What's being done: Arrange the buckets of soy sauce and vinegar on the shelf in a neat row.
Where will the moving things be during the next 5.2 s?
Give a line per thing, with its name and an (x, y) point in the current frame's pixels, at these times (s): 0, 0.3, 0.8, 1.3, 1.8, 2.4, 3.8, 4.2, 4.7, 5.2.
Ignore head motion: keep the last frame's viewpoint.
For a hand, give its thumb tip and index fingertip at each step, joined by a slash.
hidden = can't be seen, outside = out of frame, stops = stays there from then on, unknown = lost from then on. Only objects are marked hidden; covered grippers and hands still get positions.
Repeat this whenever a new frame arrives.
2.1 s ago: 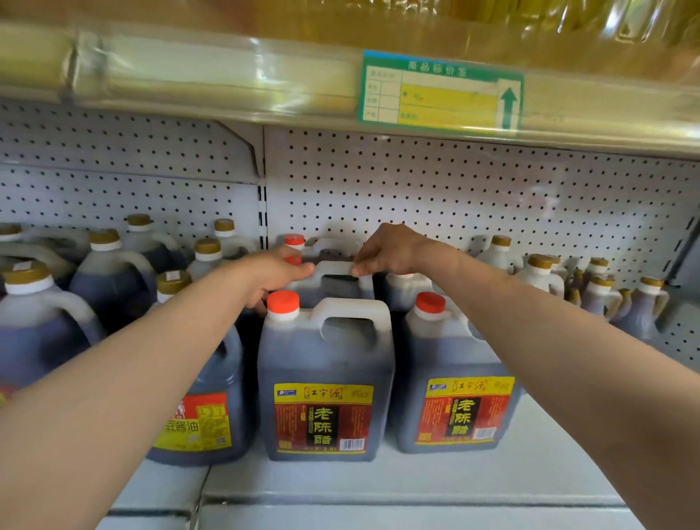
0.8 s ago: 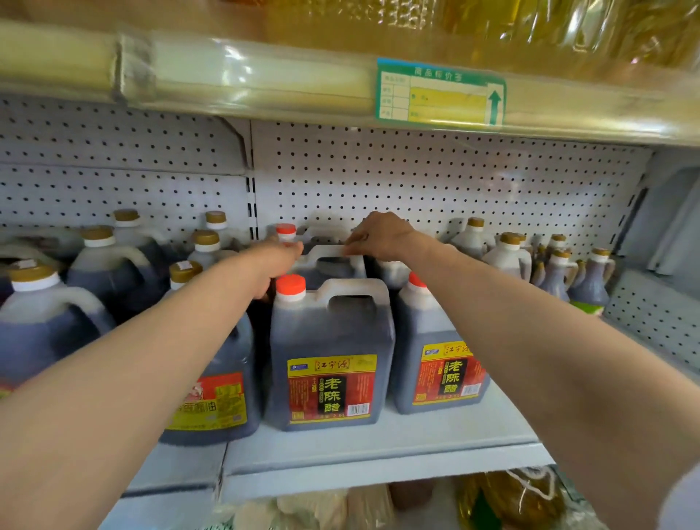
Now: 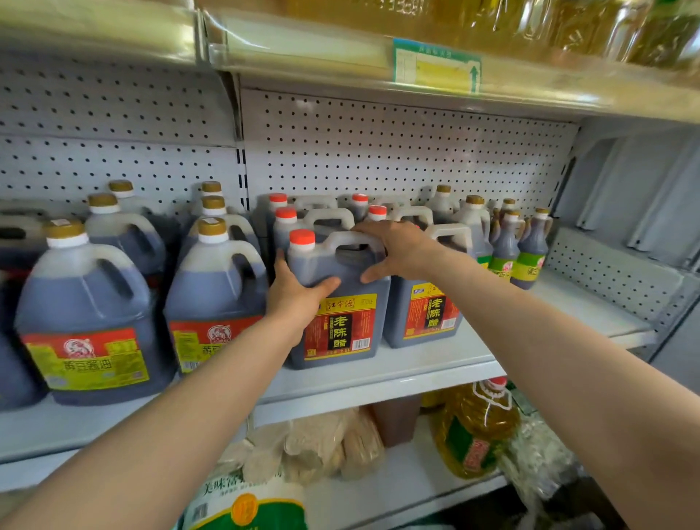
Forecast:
rounded gold-capped soy sauce jug: (217, 304) (217, 304) (217, 304) (217, 304) (228, 303) (232, 302) (228, 311) stops
rounded gold-capped soy sauce jug: (219, 219) (219, 219) (219, 219) (219, 219) (219, 219) (219, 219) (219, 219) (217, 227) (218, 234) (219, 236)
left hand: (339, 277)/(285, 249) (335, 274)/(288, 248) (334, 278)/(283, 261) (195, 356)/(169, 365) (204, 358)/(181, 354) (205, 360)/(188, 355) (193, 197)/(185, 194) (210, 210)/(208, 218) (215, 214)/(210, 217) (217, 213)/(211, 216)
right hand: (362, 279)/(357, 227) (361, 278)/(356, 226) (363, 278)/(358, 224) (277, 350)/(284, 338) (254, 363)/(273, 344) (248, 367)/(279, 342) (244, 197)/(257, 196) (226, 222)/(236, 218) (232, 226)/(235, 219) (234, 226)/(235, 218)

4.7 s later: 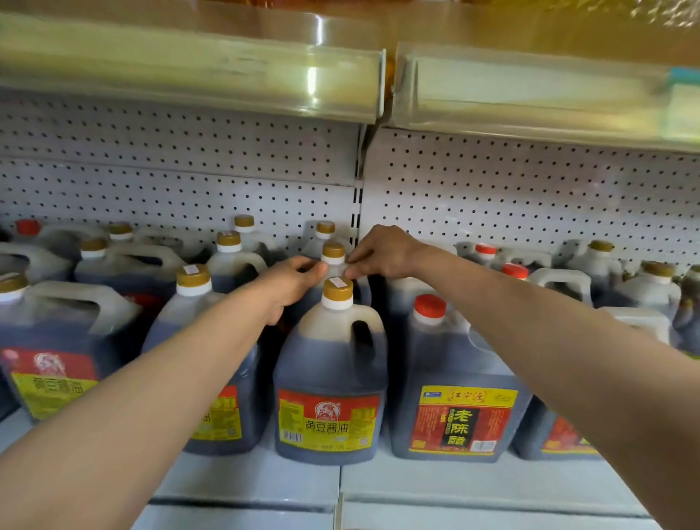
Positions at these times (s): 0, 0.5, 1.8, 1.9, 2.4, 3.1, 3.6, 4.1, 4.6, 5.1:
rounded gold-capped soy sauce jug: (326, 279) (327, 282) (321, 293) stops
rounded gold-capped soy sauce jug: (320, 240) (320, 240) (322, 248) (324, 248) (329, 246) (329, 244) (315, 260) stops
left hand: (328, 261)/(320, 260) (330, 260)/(322, 259) (311, 221)/(298, 251) (313, 219)/(302, 252) (317, 213)/(310, 248) (315, 213)/(307, 247) (308, 194)/(301, 228) (219, 174)/(231, 211) (196, 201)/(209, 228) (223, 207)/(232, 239)
right hand: (343, 276)/(345, 265) (346, 275)/(346, 265) (336, 244)/(339, 242) (337, 244)/(341, 241) (343, 244)/(346, 243) (340, 242)/(343, 242) (339, 210)/(349, 213) (259, 224)/(281, 224) (250, 224)/(279, 234) (236, 218)/(266, 232)

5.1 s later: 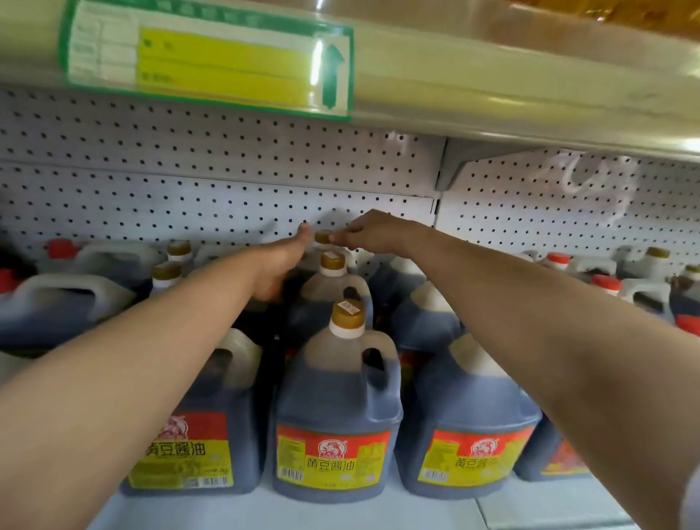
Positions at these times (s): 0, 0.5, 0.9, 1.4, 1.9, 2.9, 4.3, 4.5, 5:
rounded gold-capped soy sauce jug: (337, 407) (337, 407) (337, 407) (337, 407) (337, 407) (337, 407) (340, 392) (340, 394) (337, 397)
left hand: (313, 224)/(306, 256) (319, 228)/(311, 259) (324, 228)/(315, 259) (317, 233)/(308, 269) (321, 276)/(306, 293) (324, 277)/(314, 295) (304, 458)/(281, 439) (305, 463)/(280, 437) (310, 471)/(278, 441)
right hand: (327, 236)/(347, 248) (320, 234)/(343, 254) (323, 233)/(344, 247) (331, 226)/(344, 238) (334, 254)/(347, 270) (336, 256)/(348, 271) (391, 472)/(367, 457) (383, 481)/(380, 443) (390, 479)/(383, 447)

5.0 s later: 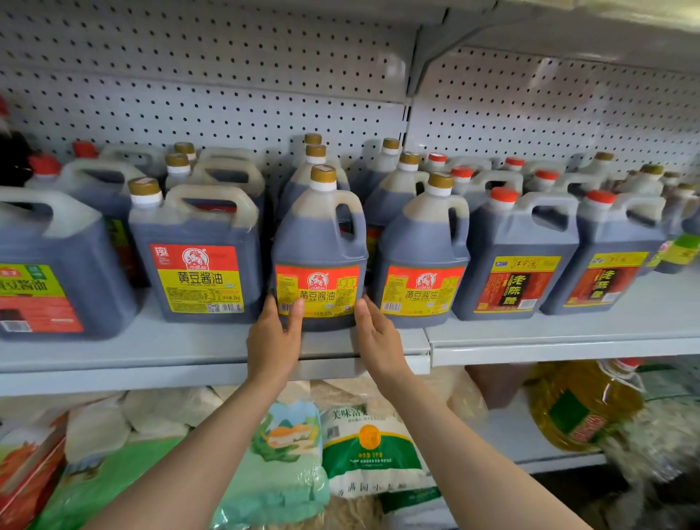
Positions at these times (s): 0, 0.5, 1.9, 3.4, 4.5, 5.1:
rounded gold-capped soy sauce jug: (422, 256) (422, 256) (434, 257) (293, 252) stops
square gold-capped soy sauce jug: (199, 254) (199, 254) (199, 254) (209, 256) (211, 262) (217, 260)
left hand: (299, 297)/(275, 289) (298, 296)/(272, 287) (396, 307)/(366, 293) (187, 303)/(168, 285) (182, 309)/(161, 295) (182, 309)/(164, 297)
right hand: (355, 295)/(355, 292) (365, 298)/(359, 297) (448, 315)/(451, 293) (248, 319)/(271, 295) (227, 327)/(264, 297) (228, 322)/(268, 299)

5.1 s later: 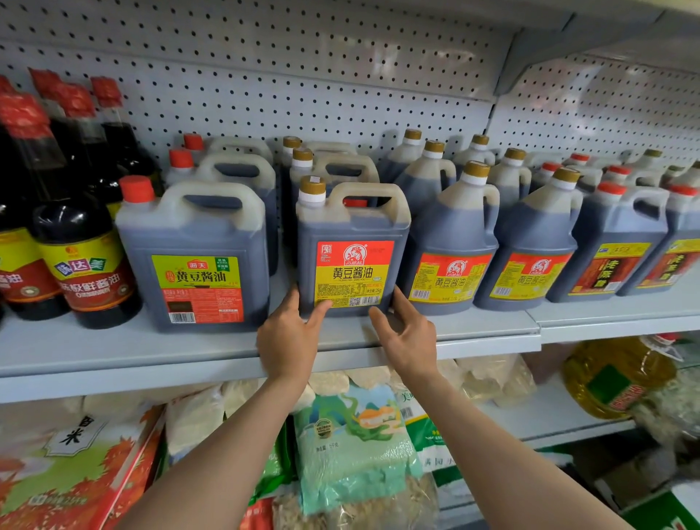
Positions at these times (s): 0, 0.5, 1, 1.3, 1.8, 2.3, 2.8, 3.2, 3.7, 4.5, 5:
left hand: (328, 298)/(297, 288) (328, 297)/(297, 288) (322, 280)/(288, 252) (309, 138)/(298, 132) (318, 134)/(294, 144) (311, 151)/(293, 160) (312, 154)/(296, 162) (313, 153)/(297, 165) (309, 141)/(297, 148) (217, 115)/(213, 142) (208, 114)/(208, 141)
right hand: (372, 309)/(395, 287) (368, 304)/(394, 285) (393, 281)/(400, 274) (405, 145)/(408, 138) (352, 161)/(354, 156) (352, 168)/(353, 163) (354, 168)/(357, 166) (354, 168)/(357, 165) (354, 170)/(365, 172) (247, 127)/(265, 132) (257, 134)/(270, 140)

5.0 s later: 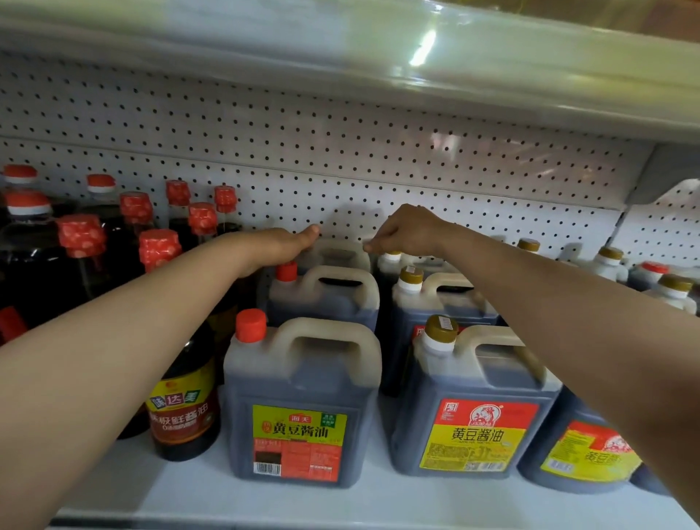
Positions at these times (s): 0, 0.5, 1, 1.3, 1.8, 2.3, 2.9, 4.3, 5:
square gold-capped soy sauce jug: (440, 303) (444, 302) (442, 302) (443, 303) (444, 303) (443, 304) (441, 304) (474, 305) (474, 305)
square red-capped soy sauce jug: (325, 297) (326, 298) (333, 300) (334, 300) (334, 300) (334, 300) (332, 299) (339, 298) (339, 298)
left hand: (320, 228)/(310, 246) (335, 269)/(323, 271) (366, 296)/(339, 288) (374, 291)/(342, 284) (373, 290)/(344, 283) (375, 289)/(345, 285) (375, 293)/(346, 286) (476, 350)/(464, 335) (474, 348)/(457, 332)
right hand: (364, 246)/(373, 249) (405, 281)/(404, 276) (403, 293)/(404, 274) (402, 291)/(405, 272) (399, 292)/(409, 279) (400, 295)/(401, 279) (398, 295)/(400, 272) (501, 337)/(494, 334) (501, 334)/(489, 324)

